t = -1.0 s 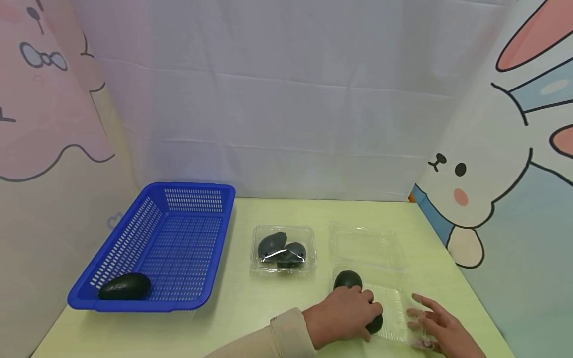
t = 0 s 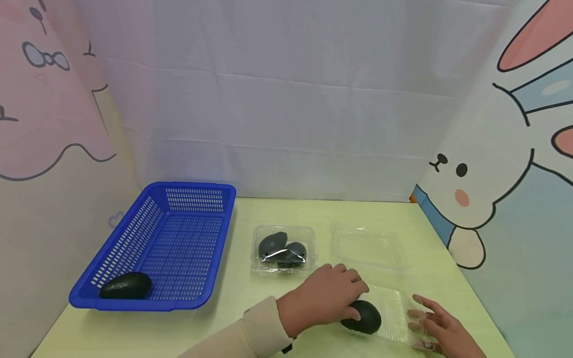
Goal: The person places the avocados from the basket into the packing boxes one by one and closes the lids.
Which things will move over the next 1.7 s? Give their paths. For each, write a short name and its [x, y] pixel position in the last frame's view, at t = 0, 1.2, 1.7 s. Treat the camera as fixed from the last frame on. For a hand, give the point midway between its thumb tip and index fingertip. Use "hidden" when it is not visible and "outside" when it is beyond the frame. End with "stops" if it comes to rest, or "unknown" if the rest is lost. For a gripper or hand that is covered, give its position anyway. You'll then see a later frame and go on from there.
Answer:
left hand: [359, 306] [266, 255] [233, 249]

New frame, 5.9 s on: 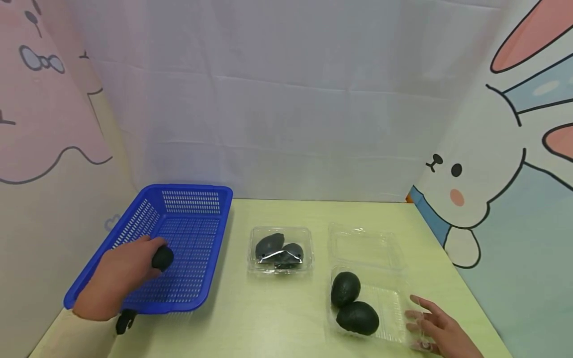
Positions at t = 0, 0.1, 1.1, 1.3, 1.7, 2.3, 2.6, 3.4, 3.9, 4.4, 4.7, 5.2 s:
elongated dark green avocado: [155, 259] [159, 256] [223, 238] [239, 236] [269, 240] [307, 248] [332, 259] [374, 290] [383, 306] [381, 307] [384, 302] [391, 301]
left hand: [162, 261] [166, 258] [228, 241] [242, 238] [271, 242] [311, 252] [334, 262] [375, 290] [386, 306] [385, 306] [384, 305] [377, 306]

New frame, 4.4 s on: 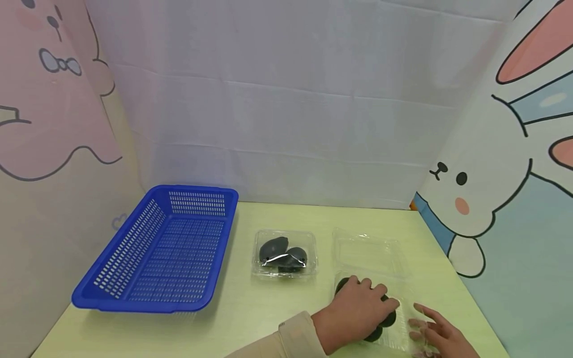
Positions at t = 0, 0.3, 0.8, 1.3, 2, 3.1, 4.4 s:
elongated dark green avocado: [384, 313] [386, 309] [393, 308] [396, 311] [390, 313] stops
left hand: [388, 311] [387, 311] [380, 311] [376, 310] [374, 304] [367, 275] [353, 263]
right hand: [412, 315] [413, 315] [410, 313] [412, 312] [412, 313] [418, 301] [411, 272]

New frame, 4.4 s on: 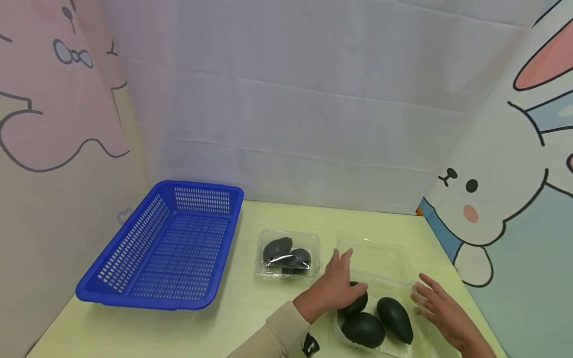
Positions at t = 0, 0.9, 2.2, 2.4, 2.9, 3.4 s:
large clear plastic clamshell box: [379, 298] [379, 297] [387, 306] [387, 309] [385, 313] [384, 317]
left hand: [358, 268] [353, 266] [354, 259] [354, 264] [354, 273] [354, 280]

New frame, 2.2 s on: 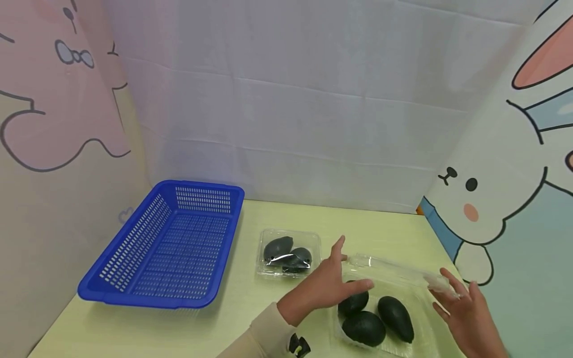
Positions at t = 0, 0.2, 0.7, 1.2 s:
left hand: [354, 257] [354, 262] [354, 271] [354, 279]

